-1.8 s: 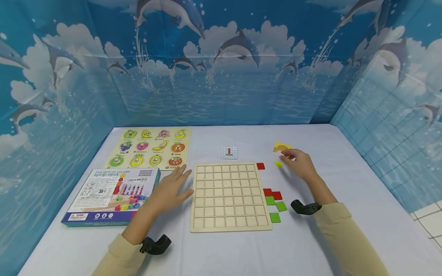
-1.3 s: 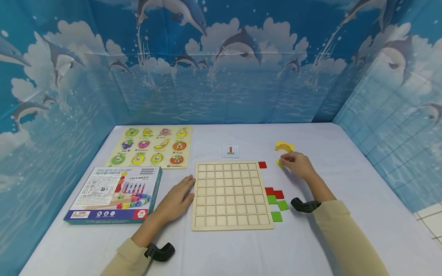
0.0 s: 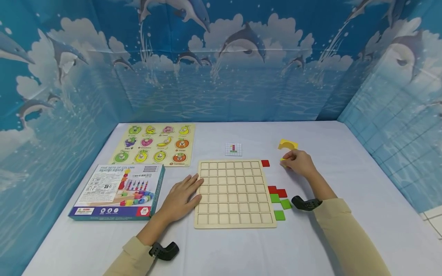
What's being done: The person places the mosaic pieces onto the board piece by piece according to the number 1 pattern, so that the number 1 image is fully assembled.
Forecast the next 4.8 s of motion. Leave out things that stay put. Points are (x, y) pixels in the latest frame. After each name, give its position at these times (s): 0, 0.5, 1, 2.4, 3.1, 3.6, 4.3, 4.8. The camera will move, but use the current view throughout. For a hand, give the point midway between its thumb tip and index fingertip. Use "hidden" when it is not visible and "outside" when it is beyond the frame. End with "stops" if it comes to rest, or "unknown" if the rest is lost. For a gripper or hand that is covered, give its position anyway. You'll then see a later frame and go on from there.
yellow triangular mosaic tile: (283, 161) (277, 160) (267, 160) (234, 164) (223, 168) (221, 172) stops
right hand: (290, 161) (282, 157) (274, 157) (241, 161) (230, 166) (227, 170) stops

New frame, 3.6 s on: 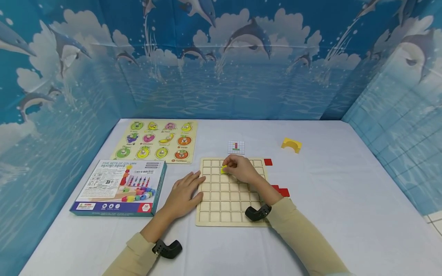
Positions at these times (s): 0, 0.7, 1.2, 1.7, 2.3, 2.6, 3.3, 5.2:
right hand: (230, 168) (231, 169) (232, 169) (233, 167) (245, 162) (252, 160) (274, 158) (279, 160)

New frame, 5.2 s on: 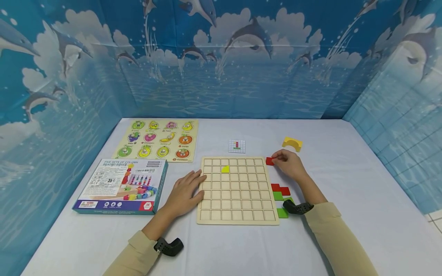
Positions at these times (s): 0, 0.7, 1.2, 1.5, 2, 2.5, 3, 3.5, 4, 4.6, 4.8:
red square mosaic tile: (270, 161) (270, 161) (263, 162) (257, 163) (250, 164) (238, 167) (233, 168) stops
right hand: (280, 159) (279, 158) (272, 159) (266, 159) (258, 162) (247, 164) stops

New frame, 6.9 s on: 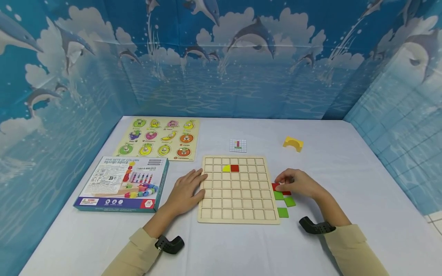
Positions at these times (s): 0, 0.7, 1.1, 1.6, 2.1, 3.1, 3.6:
red square mosaic tile: (276, 186) (276, 187) (276, 188) (276, 186) (275, 182) (254, 178) (243, 176)
right hand: (282, 185) (283, 187) (283, 187) (283, 182) (282, 180) (261, 176) (249, 173)

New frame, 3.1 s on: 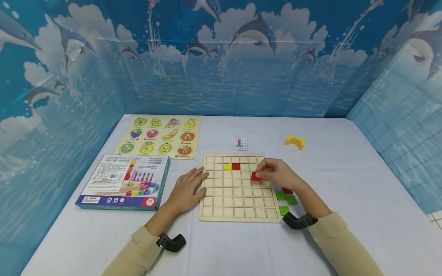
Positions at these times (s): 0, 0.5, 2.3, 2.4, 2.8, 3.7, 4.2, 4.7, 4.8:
red square mosaic tile: (256, 176) (245, 174) (237, 174) stops
right hand: (263, 174) (251, 171) (245, 171) (247, 170) (265, 171) (292, 188) stops

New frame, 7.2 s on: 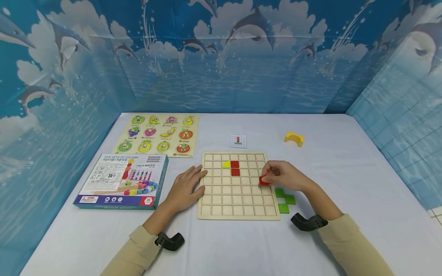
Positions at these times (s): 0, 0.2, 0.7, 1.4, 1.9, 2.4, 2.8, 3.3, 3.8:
red square mosaic tile: (264, 181) (259, 180) (247, 180) (237, 181) stops
right hand: (269, 178) (264, 178) (253, 177) (243, 178) (242, 179) (244, 179) (255, 181) (271, 180) (281, 185)

